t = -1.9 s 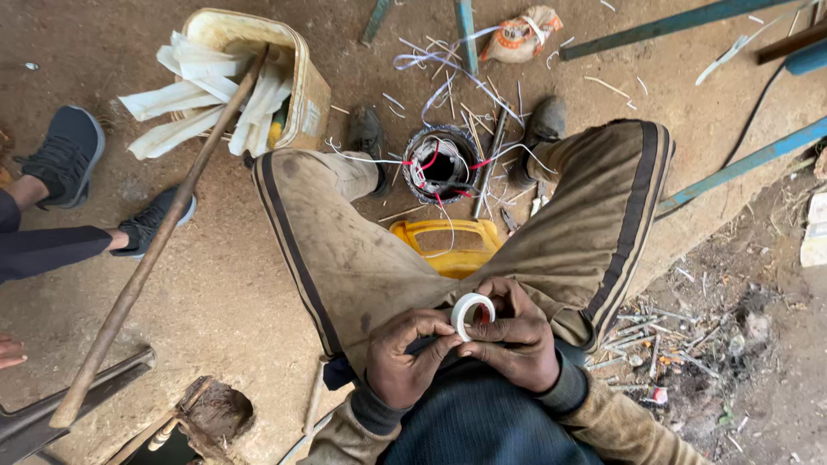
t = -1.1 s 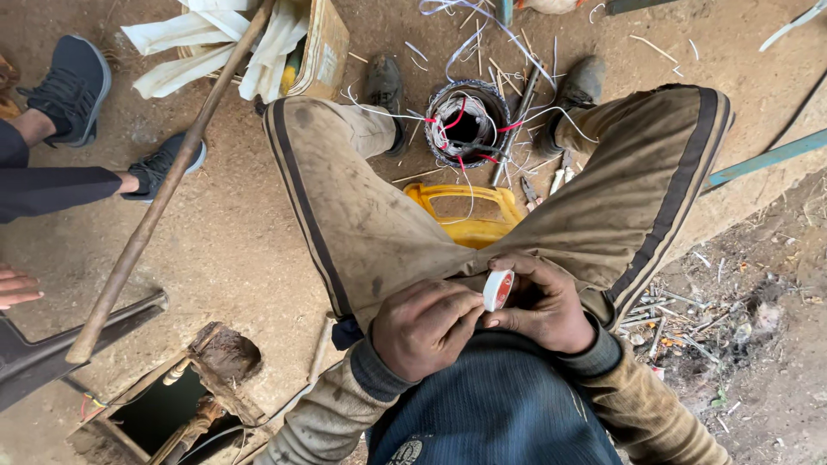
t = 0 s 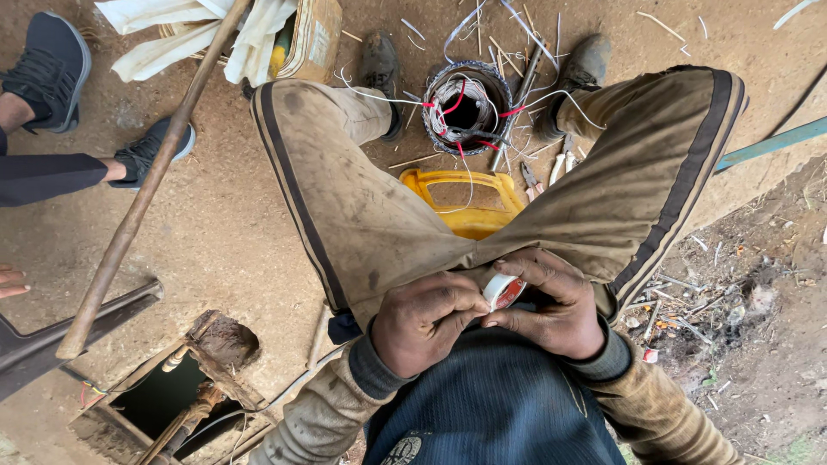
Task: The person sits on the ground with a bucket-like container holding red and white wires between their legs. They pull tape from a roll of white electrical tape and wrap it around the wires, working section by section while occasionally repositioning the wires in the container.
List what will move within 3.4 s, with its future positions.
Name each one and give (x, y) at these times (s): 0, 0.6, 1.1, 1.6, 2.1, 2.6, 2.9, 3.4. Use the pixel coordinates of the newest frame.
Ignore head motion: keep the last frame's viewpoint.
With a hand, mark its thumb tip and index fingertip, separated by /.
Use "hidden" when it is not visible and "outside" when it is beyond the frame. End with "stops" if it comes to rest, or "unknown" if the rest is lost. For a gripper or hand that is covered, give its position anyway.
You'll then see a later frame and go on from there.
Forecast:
right hand: (491, 326)/(498, 269) (492, 328)/(504, 269) (496, 326)/(504, 261) (494, 335)/(495, 271) (495, 334)/(502, 271) (505, 336)/(504, 270) (498, 342)/(497, 276) (503, 334)/(504, 270)

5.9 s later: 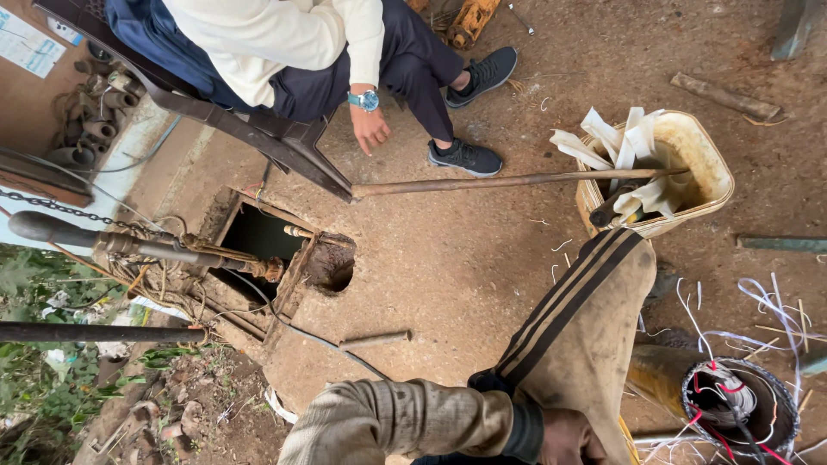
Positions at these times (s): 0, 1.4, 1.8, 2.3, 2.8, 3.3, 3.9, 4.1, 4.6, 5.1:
roll of white electrical tape: hidden outside outside outside outside outside outside outside outside (667, 436)
left hand: outside/(624, 460) outside outside outside outside outside outside outside outside (688, 434)/(692, 425)

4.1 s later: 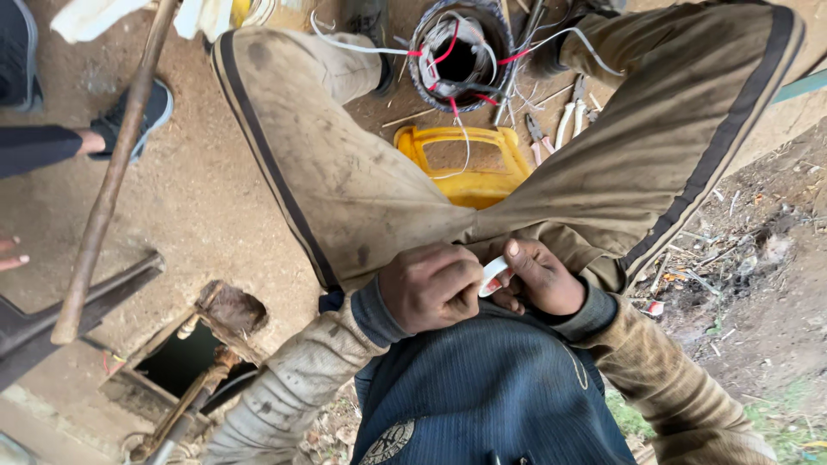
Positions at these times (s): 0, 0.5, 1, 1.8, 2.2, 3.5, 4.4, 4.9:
roll of white electrical tape: (494, 275) (495, 266) (475, 128) (449, 50) (460, 70) (442, 74) (444, 106) (449, 65)
black and white spliced wire: (473, 88) (473, 88) (467, 83) (458, 76) (459, 80) (449, 73) (454, 86) (456, 94)
left hand: (475, 283)/(475, 273) (477, 275)/(477, 270) (476, 112)/(470, 102) (437, 81)/(439, 66) (453, 90)/(462, 75) (428, 98)/(451, 82) (444, 85)/(415, 80) (426, 85)/(443, 22)
right hand: (514, 246)/(505, 283) (503, 231)/(487, 277) (486, 112)/(488, 89) (463, 83)/(466, 93) (454, 80)/(454, 95) (441, 66)/(440, 92) (456, 97)/(446, 108) (446, 96)/(446, 97)

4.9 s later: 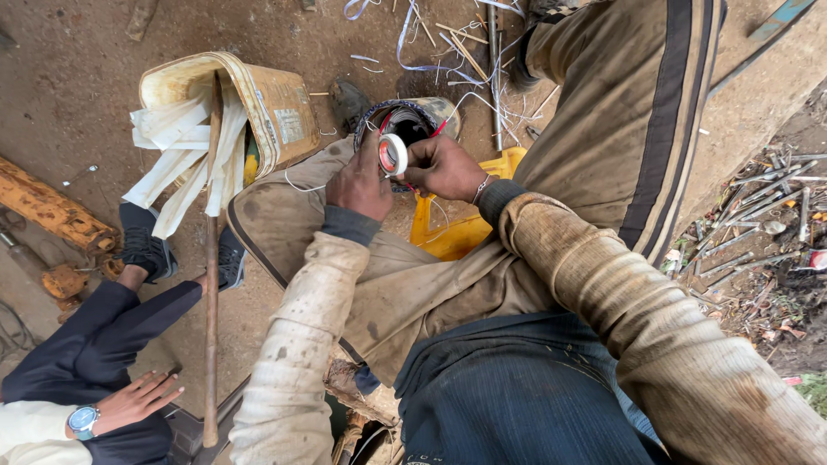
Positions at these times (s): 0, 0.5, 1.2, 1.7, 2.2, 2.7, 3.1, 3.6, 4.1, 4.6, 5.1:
roll of white electrical tape: (392, 155) (384, 162) (389, 153) (388, 175) (397, 162) (398, 151) (392, 189) (386, 159) (383, 155) (386, 179) (387, 156)
left hand: (380, 177)/(370, 130) (383, 184)/(372, 150) (409, 178)/(386, 150) (394, 189)/(382, 154) (414, 192)/(383, 151) (414, 168)/(385, 156) (403, 216)/(400, 172) (399, 180)/(366, 131) (399, 180)/(384, 145) (396, 191)/(383, 140) (406, 178)/(379, 158)

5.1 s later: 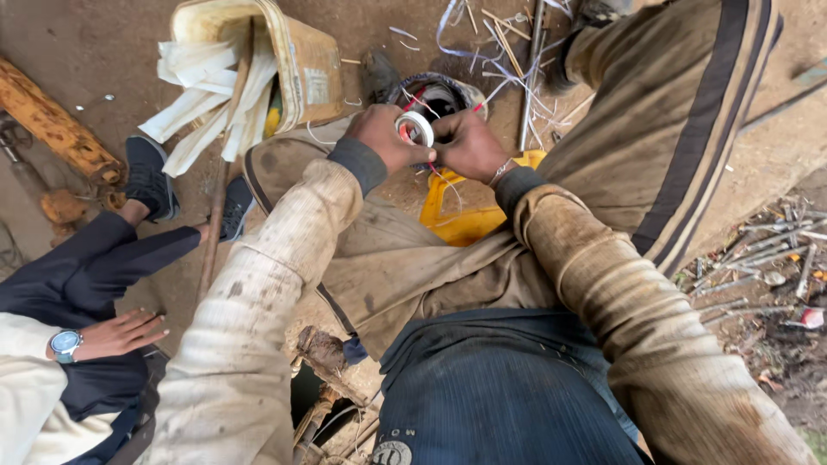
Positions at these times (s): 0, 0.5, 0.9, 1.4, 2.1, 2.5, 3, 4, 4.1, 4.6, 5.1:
roll of white electrical tape: (413, 132) (404, 127) (400, 147) (408, 119) (420, 156) (411, 123) (414, 103) (414, 111) (409, 107) (413, 150) (413, 114)
left hand: (429, 157)/(405, 133) (416, 152)/(413, 116) (407, 161)/(406, 130) (429, 142)/(402, 117) (427, 183)/(424, 134) (401, 142)/(398, 108) (429, 130)/(405, 115) (433, 134)/(394, 129) (429, 132)/(400, 133) (421, 177)/(429, 130) (424, 138)/(409, 111)
right hand: (419, 156)/(420, 149) (421, 137)/(420, 137) (412, 136)/(413, 138) (418, 143)/(416, 141) (429, 132)/(427, 130) (424, 145)/(426, 142) (424, 135)/(425, 135) (423, 146)/(426, 140) (420, 144)/(422, 139) (427, 130)/(426, 124) (423, 142)/(428, 137)

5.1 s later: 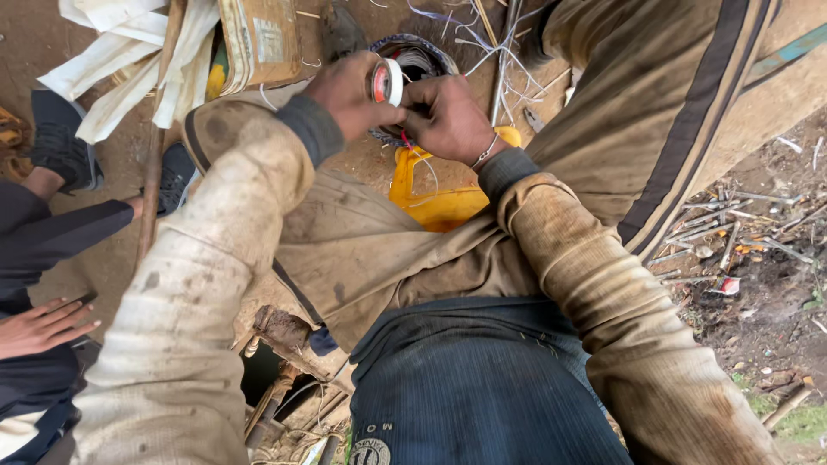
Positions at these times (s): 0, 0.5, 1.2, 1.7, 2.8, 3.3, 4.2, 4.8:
roll of white electrical tape: (386, 83) (376, 100) (383, 90) (378, 99) (376, 88) (393, 62) (384, 70) (382, 54)
black and white spliced wire: (391, 109) (393, 108) (394, 104) (394, 101) (397, 87) (401, 90) (395, 96) (400, 90)
left hand: (399, 111)/(382, 78) (394, 137)/(391, 90) (395, 125)/(380, 78) (400, 139)/(391, 84) (403, 115)/(383, 70) (395, 95)/(367, 32) (396, 97)/(369, 51) (409, 76)/(402, 63)
right hand: (399, 116)/(404, 110) (399, 109)/(397, 100) (398, 124)/(394, 114) (404, 102)/(402, 93) (406, 93)/(403, 84) (408, 94)/(403, 86) (402, 92)/(402, 86) (408, 90)/(410, 87)

